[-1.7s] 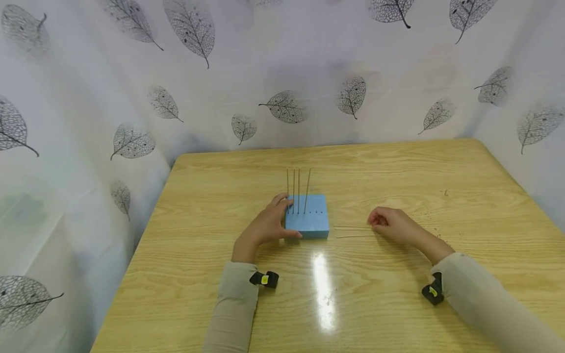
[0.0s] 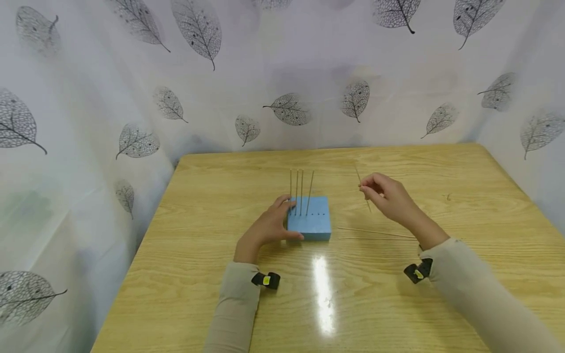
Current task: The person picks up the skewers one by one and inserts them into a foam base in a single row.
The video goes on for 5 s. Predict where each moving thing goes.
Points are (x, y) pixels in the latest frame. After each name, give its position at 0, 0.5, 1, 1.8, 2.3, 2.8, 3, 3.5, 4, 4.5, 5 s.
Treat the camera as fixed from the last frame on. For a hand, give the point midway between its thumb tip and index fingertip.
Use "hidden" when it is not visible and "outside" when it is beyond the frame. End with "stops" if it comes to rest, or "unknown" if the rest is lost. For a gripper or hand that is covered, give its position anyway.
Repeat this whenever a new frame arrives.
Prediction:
thin wooden skewer: (363, 187) (341, 179) (325, 181) (317, 189) stops
right hand: (361, 190) (338, 186) (322, 186) (313, 195) (313, 200) (313, 200) (315, 198) (332, 199) (355, 205) (375, 211) (378, 217)

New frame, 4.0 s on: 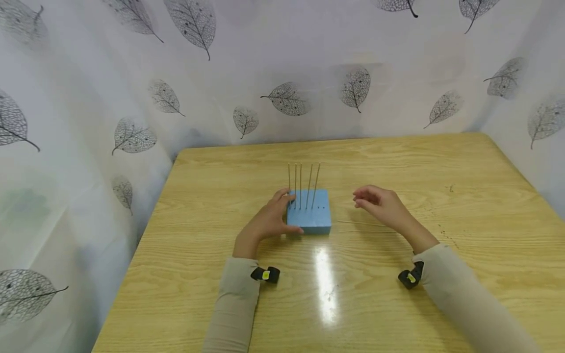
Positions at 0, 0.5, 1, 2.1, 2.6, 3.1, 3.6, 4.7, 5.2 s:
thin wooden skewer: (377, 226) (377, 226) (377, 226) (380, 223) (376, 202) (371, 175) (350, 175) (328, 177) (322, 185)
right hand: (355, 198) (376, 204) (379, 211) (375, 220) (377, 202) (369, 179) (349, 178) (325, 180) (318, 192)

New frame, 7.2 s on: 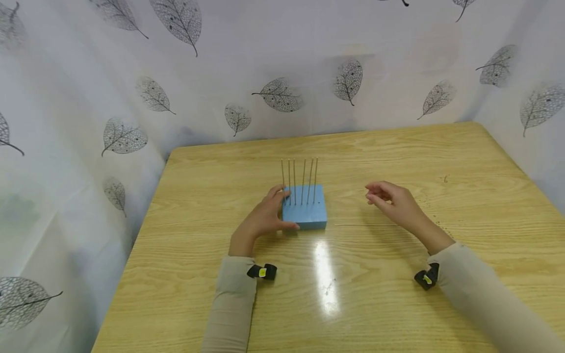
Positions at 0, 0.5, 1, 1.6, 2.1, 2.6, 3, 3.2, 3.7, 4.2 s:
thin wooden skewer: (375, 224) (375, 224) (375, 224) (375, 225) (373, 222) (362, 191) (356, 171) (346, 168) (331, 168) (325, 173)
right hand: (367, 193) (373, 198) (370, 216) (369, 223) (370, 221) (364, 192) (353, 175) (344, 173) (330, 173) (323, 179)

